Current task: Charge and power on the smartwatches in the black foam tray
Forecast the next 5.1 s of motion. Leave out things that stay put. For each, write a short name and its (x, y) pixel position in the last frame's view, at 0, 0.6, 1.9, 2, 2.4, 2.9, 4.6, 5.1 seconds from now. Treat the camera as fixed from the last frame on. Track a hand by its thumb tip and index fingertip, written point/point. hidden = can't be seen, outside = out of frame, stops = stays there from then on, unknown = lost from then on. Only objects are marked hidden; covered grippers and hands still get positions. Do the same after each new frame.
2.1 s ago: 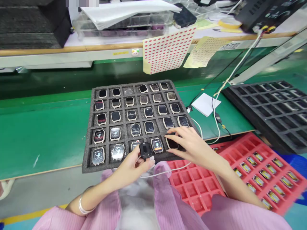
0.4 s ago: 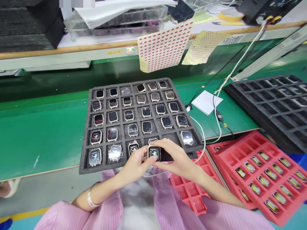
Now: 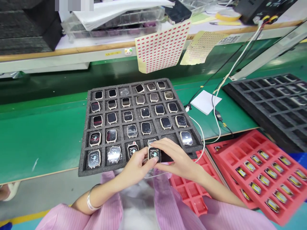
black foam tray: (136, 125) (136, 125) (136, 125) (136, 125) (136, 125) (136, 125) (142, 125) (122, 94)
silver smartwatch: (154, 155) (172, 137) stops
silver smartwatch: (186, 138) (192, 141) (159, 153) (159, 154) (159, 155) (158, 155) (189, 128) (189, 128)
left hand: (158, 158)/(159, 154) (163, 169)/(161, 159) (168, 156)/(168, 151) (168, 156)/(168, 152) (167, 157)/(168, 153) (167, 157)/(169, 152) (98, 160)/(82, 143) (99, 154)/(93, 136)
right hand: (154, 165)/(150, 148) (185, 150)/(183, 137) (158, 160)/(158, 147) (159, 160)/(159, 147) (159, 163)/(157, 148) (160, 164)/(159, 148) unknown

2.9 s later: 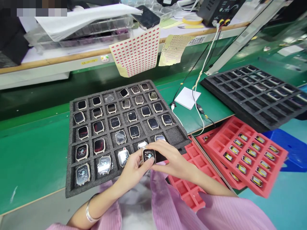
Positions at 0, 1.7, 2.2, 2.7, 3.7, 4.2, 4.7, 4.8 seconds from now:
black foam tray: (123, 129) (129, 129) (104, 100) (116, 120) stops
silver smartwatch: (82, 174) (82, 174) (82, 174) (82, 174) (78, 153) (89, 152) stops
silver smartwatch: (104, 165) (104, 165) (104, 165) (104, 165) (105, 141) stops
silver smartwatch: (149, 156) (175, 124) stops
left hand: (155, 157)/(157, 151) (87, 173)/(67, 158) (88, 167)/(81, 148) (73, 164)/(70, 156) (81, 148)/(87, 139) (97, 149)/(93, 140) (99, 150)/(94, 139) (99, 150)/(94, 139)

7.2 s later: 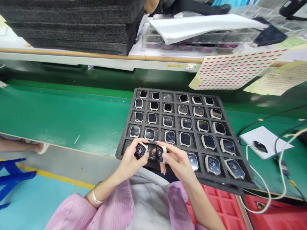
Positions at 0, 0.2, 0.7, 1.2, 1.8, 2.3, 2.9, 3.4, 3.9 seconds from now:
silver smartwatch: (140, 151) (142, 147) (142, 149) (143, 150) (135, 148) (134, 147) (131, 147) (127, 149) (127, 149)
silver smartwatch: (160, 153) (161, 150) (162, 152) (163, 153) (150, 151) stops
silver smartwatch: hidden hidden hidden hidden hidden (168, 156) (168, 156) (168, 157) (173, 160)
silver smartwatch: (192, 161) (192, 161) (192, 161) (192, 161) (192, 161) (189, 160) (187, 161) (187, 163) (206, 162)
left hand: (148, 153)/(147, 142) (149, 153)/(146, 136) (140, 149)/(145, 137) (144, 151)/(148, 139) (137, 147)/(138, 136) (135, 146)/(138, 137) (138, 156)/(135, 135) (170, 163)/(166, 153) (177, 158)/(178, 155)
right hand: (162, 154)/(156, 141) (165, 152)/(158, 139) (164, 153)/(160, 137) (163, 152)/(160, 139) (151, 156)/(147, 139) (191, 158)/(189, 153) (185, 160)/(184, 152) (185, 160)/(188, 151) (214, 163)/(203, 149)

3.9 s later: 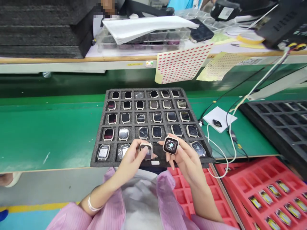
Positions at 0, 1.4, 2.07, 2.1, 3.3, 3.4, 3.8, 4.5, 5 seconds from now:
silver smartwatch: (170, 145) (163, 149) (162, 150) (162, 150) (161, 150) (162, 148) (165, 148) (165, 152) (159, 151)
left hand: (147, 147)/(148, 145) (150, 155)/(151, 139) (151, 155)/(150, 138) (151, 155)/(150, 139) (151, 155)/(149, 138) (152, 154)/(146, 136) (143, 151)/(146, 137) (145, 153)/(147, 139) (144, 150)/(144, 138)
right hand: (175, 144)/(168, 134) (166, 151)/(161, 139) (165, 152)/(160, 140) (165, 152)/(160, 140) (165, 151)/(159, 139) (165, 150)/(160, 136) (170, 147)/(163, 135) (164, 150)/(162, 136) (159, 158)/(156, 140)

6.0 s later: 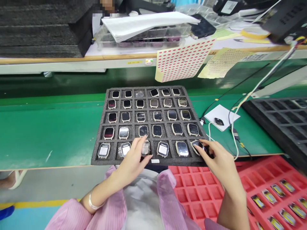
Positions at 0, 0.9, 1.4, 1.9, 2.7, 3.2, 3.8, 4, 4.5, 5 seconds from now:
silver smartwatch: (145, 148) (140, 153) stops
silver smartwatch: (182, 149) (206, 164) (214, 167) (205, 161) (205, 164) (211, 169) (207, 166) (208, 166) (211, 161) (209, 158)
silver smartwatch: (198, 148) (231, 154) (229, 158) (221, 158) (217, 160) (220, 164) (218, 163) (219, 163) (219, 159) (216, 159)
left hand: (151, 156)/(148, 135) (193, 160)/(192, 156) (200, 155)/(192, 143) (201, 163)/(196, 146) (196, 164)/(198, 150) (197, 166)/(196, 152) (195, 165)/(196, 152) (194, 164)/(195, 152) (200, 162)/(190, 143) (189, 155)/(189, 143)
right hand: (197, 146)/(198, 142) (228, 153)/(222, 141) (229, 158)/(217, 141) (223, 159)/(209, 143) (214, 163)/(206, 147) (214, 166)/(204, 149) (213, 164)/(204, 149) (215, 165)/(205, 148) (219, 161)/(210, 145) (216, 160)/(210, 143)

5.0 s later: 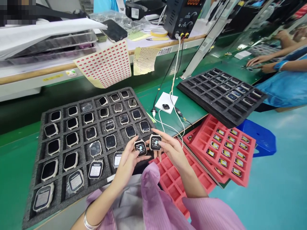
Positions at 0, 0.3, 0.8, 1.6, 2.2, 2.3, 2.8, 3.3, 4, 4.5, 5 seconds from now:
silver smartwatch: (140, 148) (141, 149) (137, 152) (138, 151) (139, 148) (140, 147) (139, 151) (140, 153) stops
silver smartwatch: (144, 127) (144, 127) (144, 127) (144, 127) (144, 125) (150, 125) (157, 135) (154, 141) (154, 143) stops
left hand: (138, 149)/(138, 136) (140, 150)/(139, 138) (138, 153)/(137, 140) (140, 151)/(137, 137) (148, 150)/(140, 134) (148, 148)/(142, 135) (147, 151)/(142, 139) (147, 153)/(143, 141) stops
right hand: (158, 142)/(152, 129) (157, 143)/(153, 130) (152, 149)/(149, 130) (150, 129)/(146, 126) (141, 127)/(141, 121) (147, 126)/(146, 124) (163, 135)/(154, 124) (159, 141)/(152, 131) (157, 144)/(151, 133) stops

